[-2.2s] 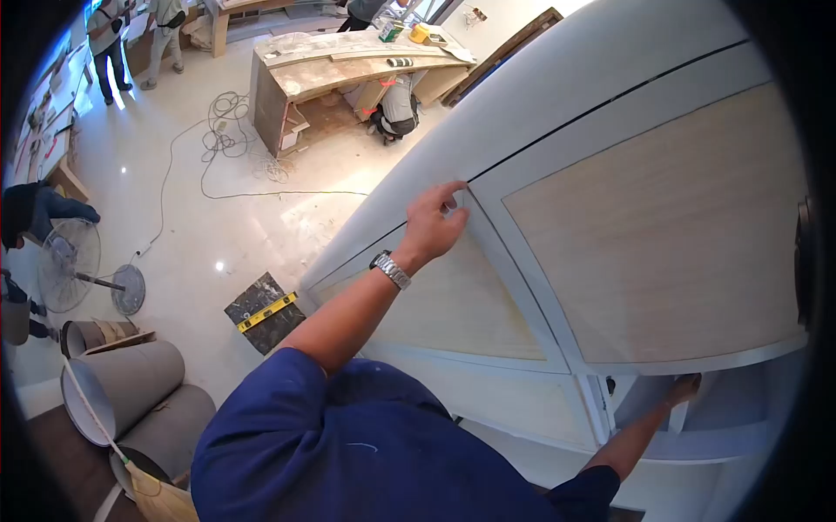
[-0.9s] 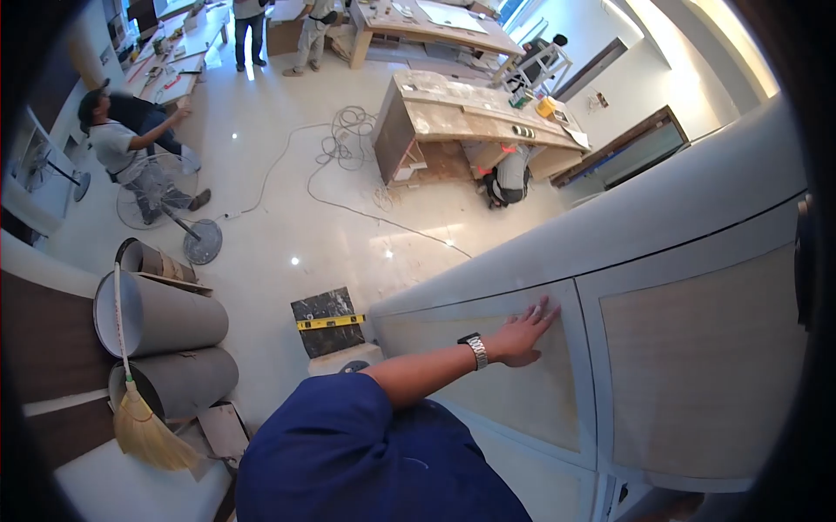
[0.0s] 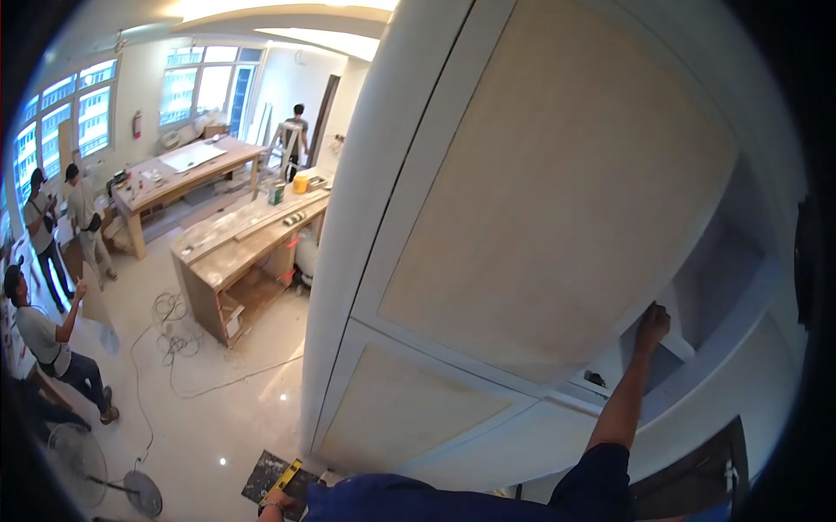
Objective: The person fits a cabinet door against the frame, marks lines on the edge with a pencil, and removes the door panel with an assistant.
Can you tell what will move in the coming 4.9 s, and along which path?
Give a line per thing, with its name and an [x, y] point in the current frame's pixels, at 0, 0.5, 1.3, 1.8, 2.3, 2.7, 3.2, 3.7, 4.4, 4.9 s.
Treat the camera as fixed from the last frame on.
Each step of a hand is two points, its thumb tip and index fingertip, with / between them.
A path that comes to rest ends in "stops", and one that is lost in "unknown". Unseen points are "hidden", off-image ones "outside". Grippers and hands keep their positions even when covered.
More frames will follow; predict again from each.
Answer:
large white-framed plywood cabinet door: [555, 209] [555, 209] [561, 197] [560, 216] [564, 219] [565, 208] [567, 208] [591, 216] [586, 213] [553, 197]
left hand: [293, 499]/[282, 499] [319, 474]/[311, 472] [397, 408]/[403, 405] [424, 391]/[426, 380] [428, 377]/[432, 371] [441, 384]/[449, 378] [446, 386]/[454, 377] [436, 398]/[448, 394] [440, 397]/[447, 392] [451, 382]/[455, 374]
right hand: [655, 305]/[652, 312] [652, 302]/[649, 312] [656, 325]/[644, 313] [665, 333]/[652, 317] [669, 331]/[659, 320] [677, 342]/[657, 324] [683, 344]/[663, 317] [660, 319]/[653, 315] [662, 306]/[650, 305] [667, 298]/[645, 304]

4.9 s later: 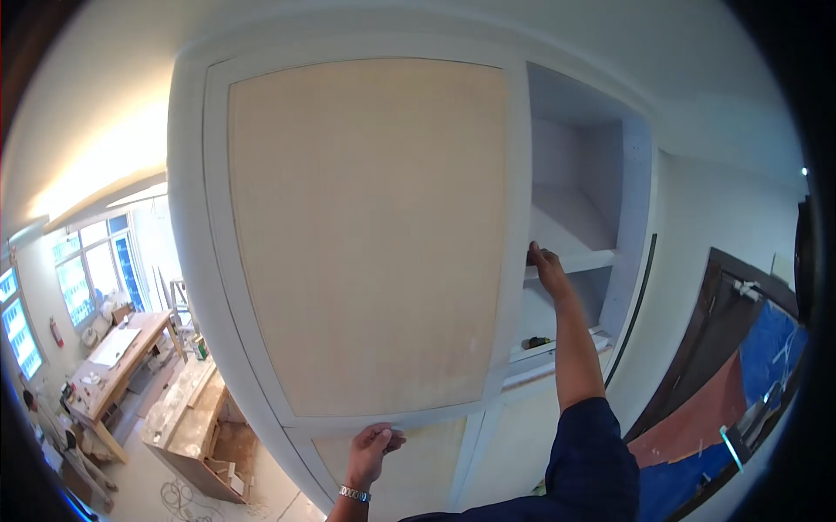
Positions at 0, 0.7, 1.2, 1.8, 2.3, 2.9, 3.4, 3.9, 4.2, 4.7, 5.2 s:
large white-framed plywood cabinet door: [370, 238] [356, 236] [352, 281] stops
left hand: [387, 433]/[389, 424] [392, 418]/[394, 420] [403, 416]/[396, 420] [477, 431]/[471, 432] [437, 513]/[425, 517] outside outside outside outside outside outside
right hand: [532, 241]/[520, 258] [519, 259]/[520, 263] [512, 263]/[516, 259] [515, 265]/[519, 261] [520, 281]/[522, 271] [493, 385]/[483, 379] [491, 382]/[484, 382] [493, 385]/[484, 380] [493, 388]/[483, 378] [493, 390]/[490, 376] [542, 277]/[544, 265]

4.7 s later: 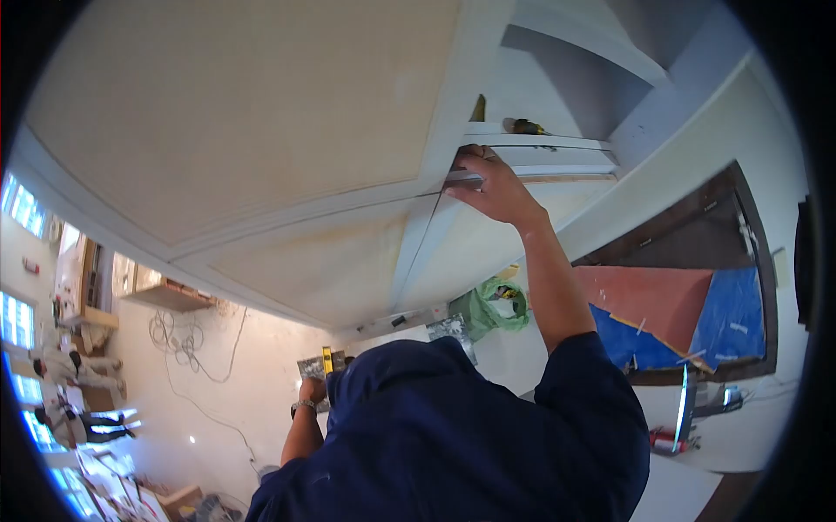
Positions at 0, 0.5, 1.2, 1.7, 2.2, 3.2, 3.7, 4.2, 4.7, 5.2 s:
left hand: [330, 378]/[323, 388] [313, 379]/[306, 383] [319, 352]/[310, 355] [313, 347]/[306, 352] [311, 344]/[305, 351] [328, 381]/[326, 390] stops
right hand: [453, 191]/[450, 167] [584, 39]/[592, 25] outside/[549, 1] outside/[547, 1] unknown

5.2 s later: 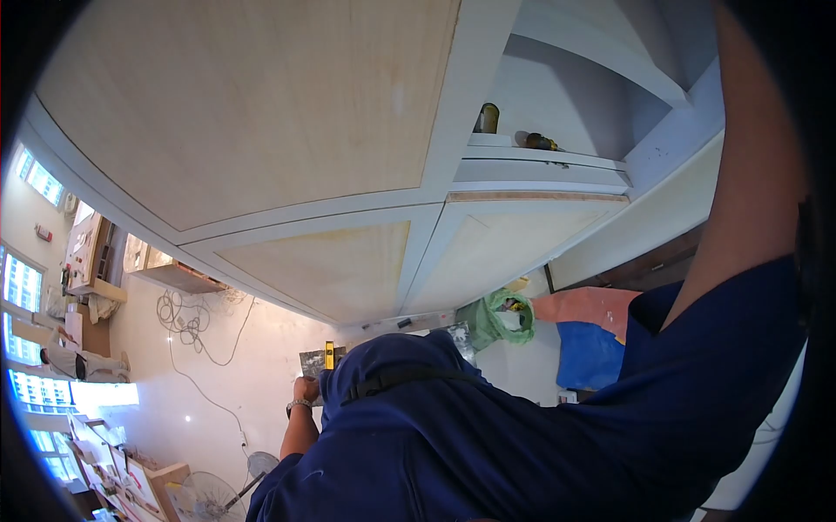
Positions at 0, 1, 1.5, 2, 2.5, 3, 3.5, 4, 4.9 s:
smaller cabinet door with bare wood top edge: [503, 245] [503, 245] [503, 245] [503, 245] [503, 245] [524, 235] [530, 244] [526, 246] [519, 250]
left hand: [320, 377]/[316, 383] [325, 376]/[318, 382] [311, 379]/[308, 383] [309, 361]/[305, 363] [373, 268]/[368, 238] [403, 272]/[401, 237] [427, 247]/[442, 213] [438, 237]/[441, 215] [409, 264]/[419, 241]

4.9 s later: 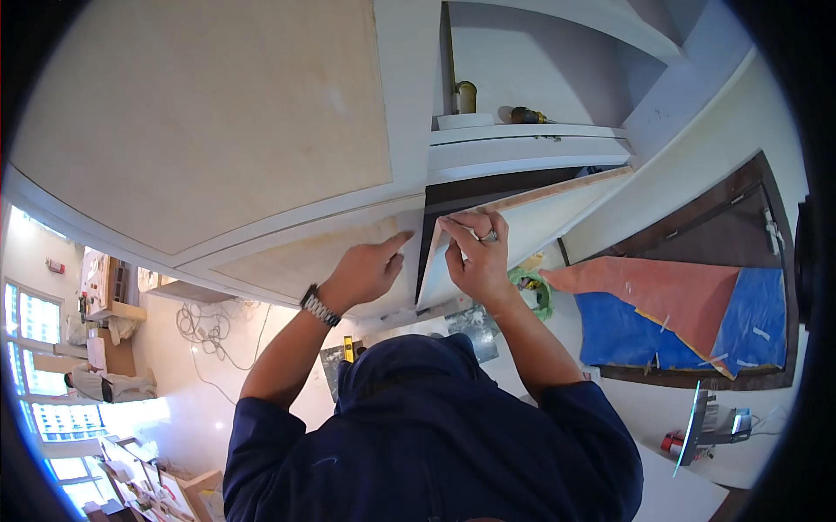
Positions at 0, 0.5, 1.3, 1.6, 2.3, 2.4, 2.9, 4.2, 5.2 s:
left hand: [397, 262]/[406, 237] [328, 387]/[326, 387] [329, 408]/[331, 407] [340, 422]/[342, 421] [337, 417]/[339, 416] [351, 429]/[353, 429] [379, 421]/[379, 420] [359, 356]/[357, 367] [354, 383]/[354, 381]
right hand: [459, 240]/[445, 222] [522, 123]/[524, 94] outside outside outside outside outside outside outside

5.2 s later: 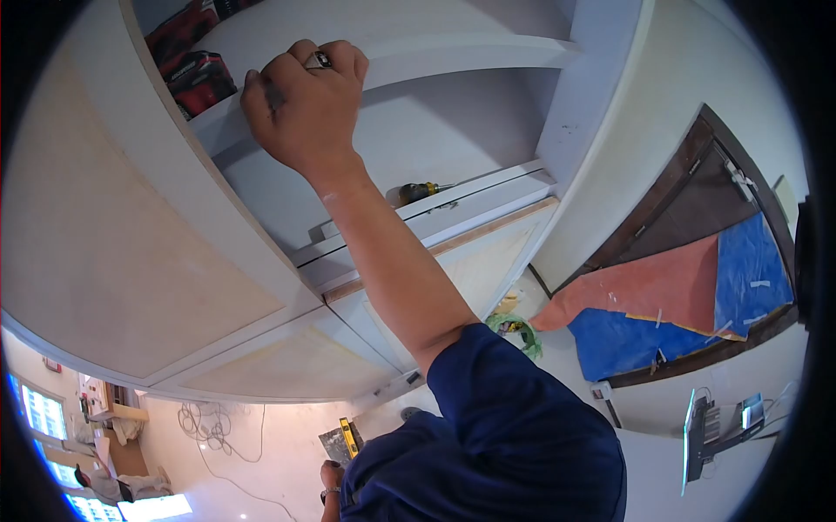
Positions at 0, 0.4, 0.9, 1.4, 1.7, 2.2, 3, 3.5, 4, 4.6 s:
short black pencil: hidden hidden hidden hidden hidden hidden [195, 342] [402, 230] [581, 194] [582, 137]
left hand: [338, 467]/[338, 465] [338, 465]/[337, 464] [352, 460]/[345, 462] [344, 457]/[344, 457] [272, 414]/[277, 412] unknown
right hand: [260, 79]/[270, 84] [257, 79]/[269, 83] [255, 80]/[265, 85] [255, 85]/[268, 86] [257, 85]/[270, 84] [257, 82]/[268, 81] [260, 99]/[258, 76] [422, 243]/[386, 206] [577, 189]/[572, 178] [575, 136]/[578, 128]

